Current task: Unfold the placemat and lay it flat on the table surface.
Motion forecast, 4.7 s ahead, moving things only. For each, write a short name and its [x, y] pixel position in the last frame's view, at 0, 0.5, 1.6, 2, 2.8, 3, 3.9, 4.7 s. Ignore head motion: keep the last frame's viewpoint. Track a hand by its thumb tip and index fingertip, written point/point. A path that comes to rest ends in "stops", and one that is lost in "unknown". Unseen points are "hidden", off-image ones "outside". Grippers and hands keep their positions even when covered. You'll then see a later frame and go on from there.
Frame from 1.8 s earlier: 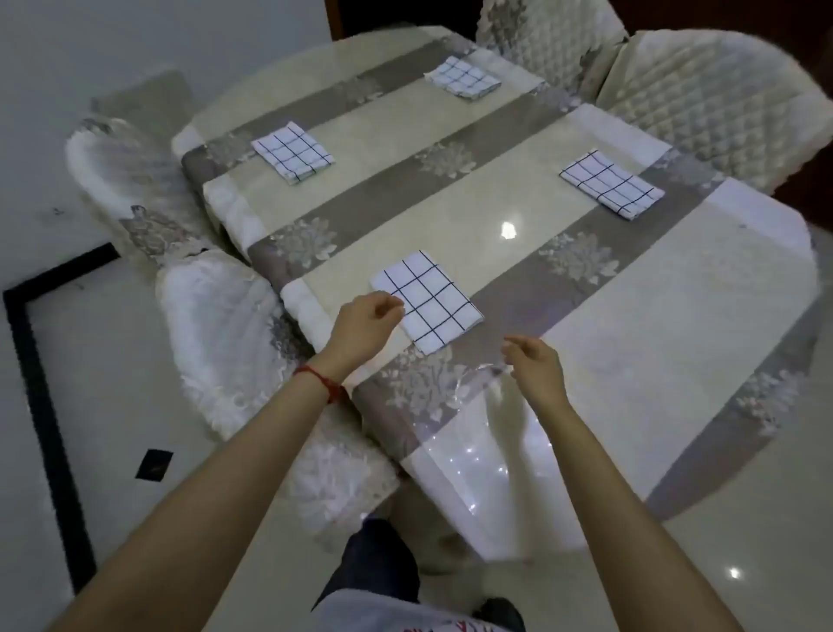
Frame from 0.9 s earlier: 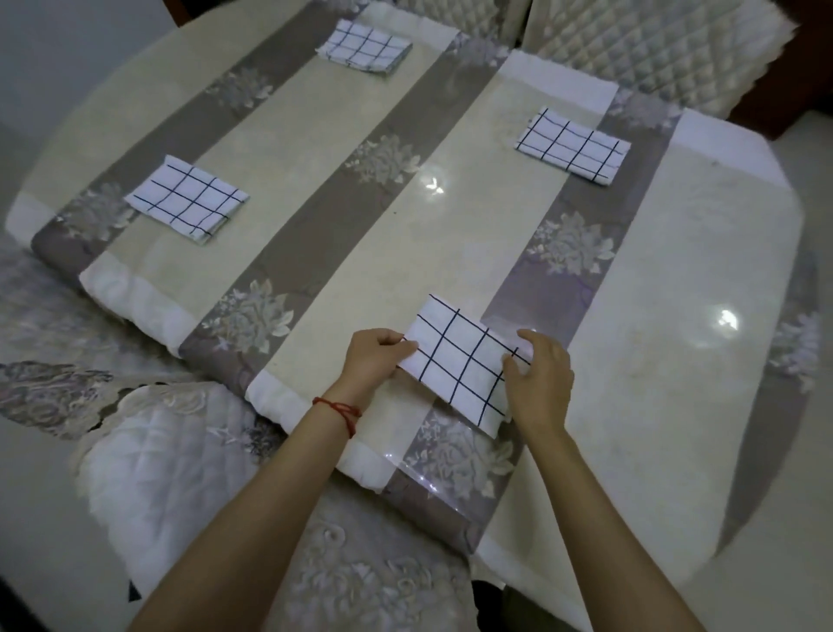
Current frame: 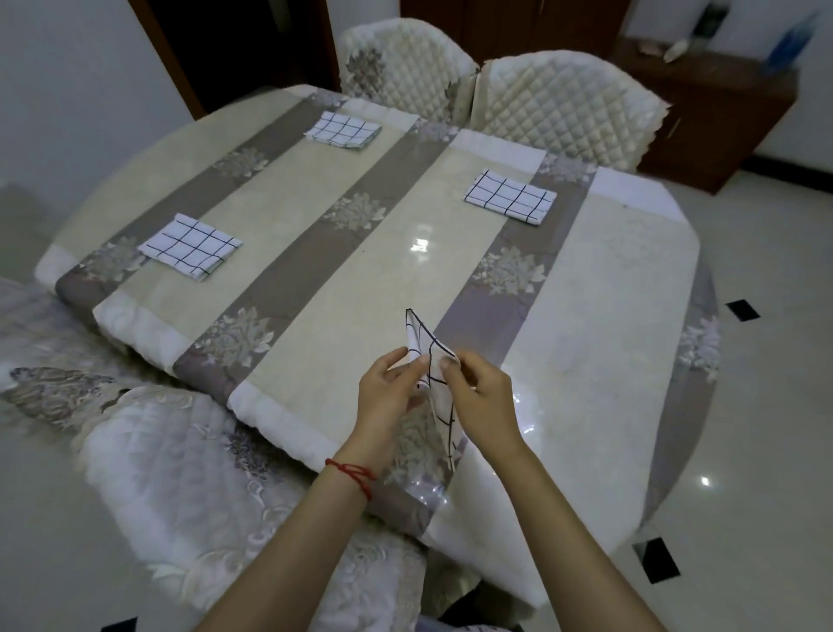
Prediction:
white placemat with black grid: [436, 371] [417, 356] [420, 339] [403, 350] [378, 331] [375, 339] [402, 335] [406, 343]
left hand: [425, 357]/[414, 350] [344, 316]/[348, 308] [411, 307]/[415, 296] [399, 305]/[409, 307] [318, 269]/[324, 270] [279, 258]/[291, 259] [349, 229]/[345, 239] [389, 264]/[391, 269]
right hand: [445, 357]/[446, 377] [495, 302]/[490, 317] [421, 299]/[433, 317] [423, 303]/[403, 312] [501, 299]/[487, 336] [513, 289]/[509, 326] [503, 318]/[490, 319] [466, 282]/[466, 289]

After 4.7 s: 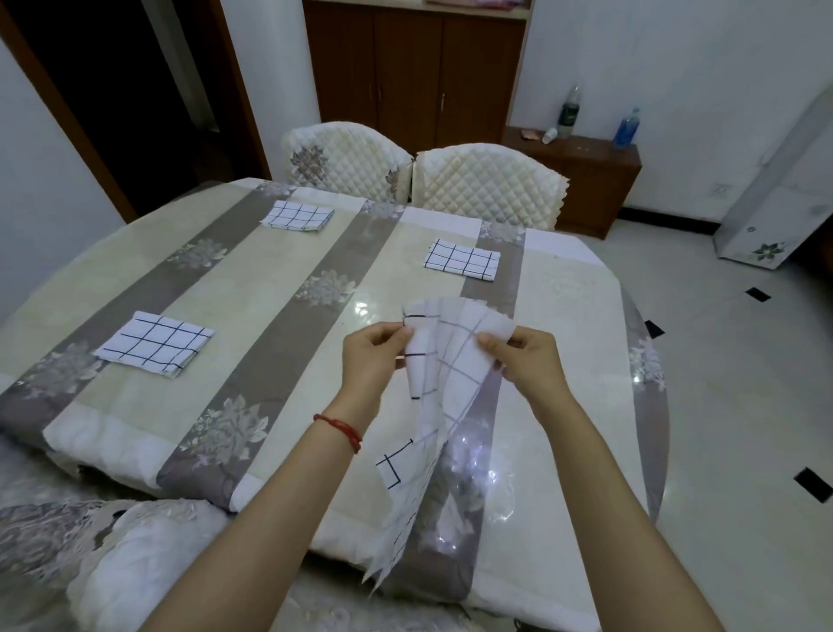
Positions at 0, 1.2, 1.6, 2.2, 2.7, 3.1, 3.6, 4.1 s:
white placemat with black grid: [439, 397] [440, 333] [426, 374] [431, 376] [428, 392] [424, 404] [419, 409] [419, 409]
left hand: [408, 330]/[414, 334] [291, 330]/[294, 319] [295, 394]/[300, 389] [381, 386]/[366, 368] [368, 424]/[361, 393] [367, 437]/[353, 403] [416, 409]/[403, 384] [347, 408]/[338, 385]
right hand: [479, 336]/[483, 342] [575, 401]/[564, 369] [549, 472]/[532, 443] [501, 408]/[519, 388] [473, 434]/[492, 410] [467, 451]/[490, 424] [437, 419]/[455, 400] [433, 421]/[451, 400]

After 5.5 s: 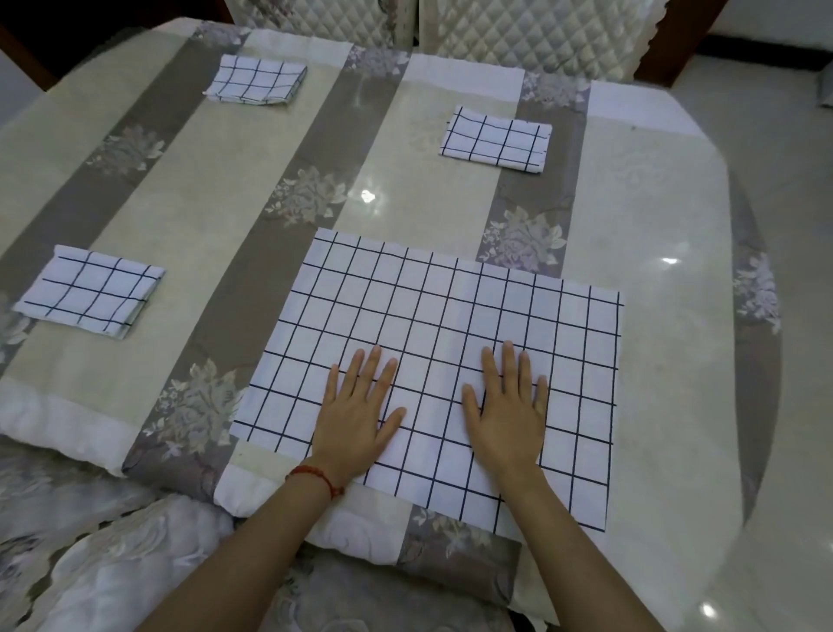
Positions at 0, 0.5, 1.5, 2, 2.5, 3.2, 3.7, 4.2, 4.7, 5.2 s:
white placemat with black grid: [90, 291] [90, 291] [90, 291] [90, 291] [95, 290] [78, 302] [61, 312] [53, 305] [45, 327] [49, 305]
left hand: [402, 402]/[389, 356] [407, 323]/[400, 291] [314, 397]/[298, 356] [151, 352]/[142, 317] [99, 345]/[117, 317] [58, 307]/[67, 311] [15, 298]/outside outside outside outside
right hand: [469, 381]/[489, 351] [471, 383]/[492, 349] [468, 386]/[490, 350] [251, 394]/[270, 359] [112, 359]/[150, 338] [62, 322]/[78, 310] [45, 313]/[43, 344] [91, 273]/[85, 306] outside [27, 277]/[35, 291]

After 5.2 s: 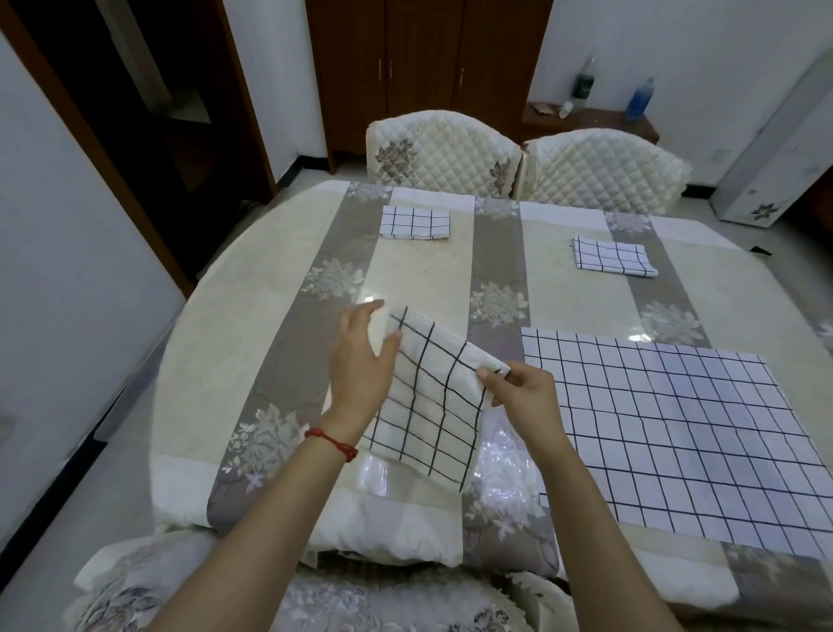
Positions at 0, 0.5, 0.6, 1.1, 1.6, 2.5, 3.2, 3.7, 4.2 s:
white placemat with black grid: [429, 397] [437, 412] [434, 405] [424, 381] [426, 409] [420, 383] [427, 279] [413, 349] [397, 377]
left hand: [398, 328]/[386, 303] [445, 372]/[445, 385] [426, 363]/[427, 380] [343, 316]/[342, 332] [424, 329]/[434, 338] [403, 341]/[380, 344] [314, 211]/[320, 207] [296, 422]/[322, 396] [264, 480]/[291, 438]
right hand: [475, 371]/[479, 381] [455, 369]/[459, 381] [467, 370]/[467, 377] [549, 355]/[566, 343] [424, 355]/[426, 363] [454, 301]/[447, 311] [557, 214]/[542, 197] [524, 412]/[509, 395] [469, 477]/[457, 462]

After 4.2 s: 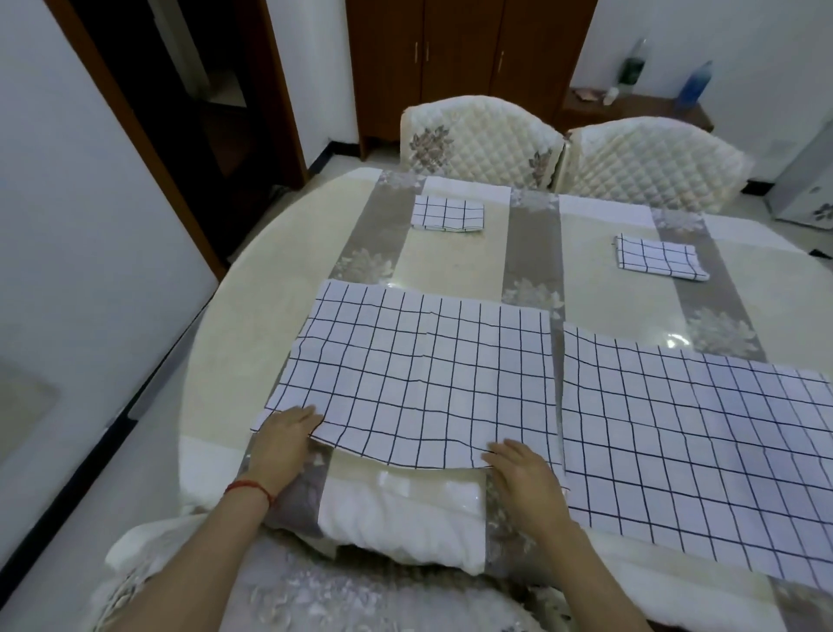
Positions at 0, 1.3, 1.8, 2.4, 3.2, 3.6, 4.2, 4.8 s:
white placemat with black grid: [423, 375] [397, 380] stops
left hand: [286, 470]/[314, 429] [370, 392]/[362, 368] [371, 393]/[361, 368] [371, 393]/[356, 361] [394, 392]/[396, 374] [334, 378]/[322, 343] [4, 530]/[7, 506] outside
right hand: [494, 484]/[482, 468] [425, 403]/[450, 375] [385, 382]/[394, 358] [417, 388]/[435, 363] [419, 388]/[437, 362] [416, 386]/[435, 365] [163, 422]/[174, 402] [4, 498]/[26, 488]

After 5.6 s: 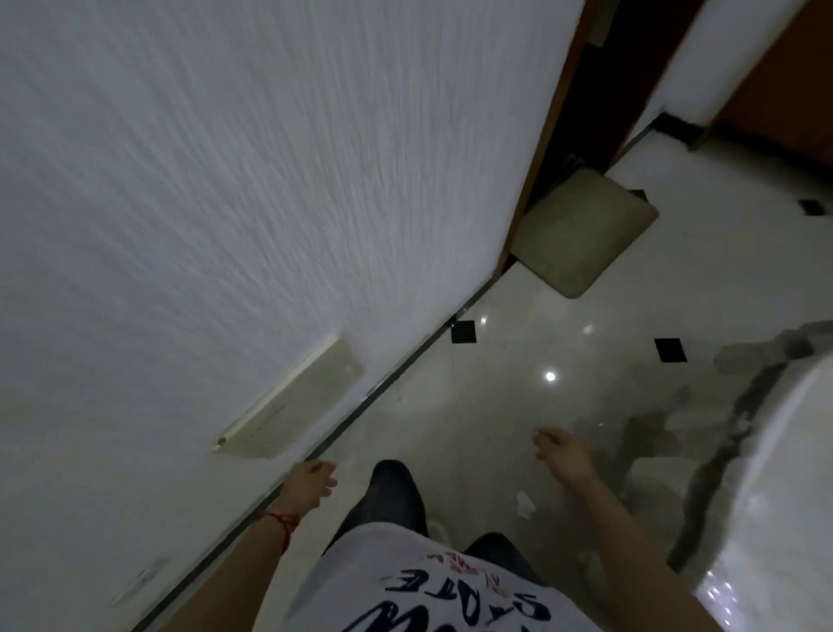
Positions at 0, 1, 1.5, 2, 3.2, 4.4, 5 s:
left hand: [333, 466]/[334, 473] [557, 206]/[558, 207] [639, 158]/[633, 168] [807, 143]/[795, 152] outside outside outside
right hand: [533, 442]/[532, 439] [671, 306]/[669, 300] [768, 241]/[753, 251] outside/[818, 254] outside outside outside

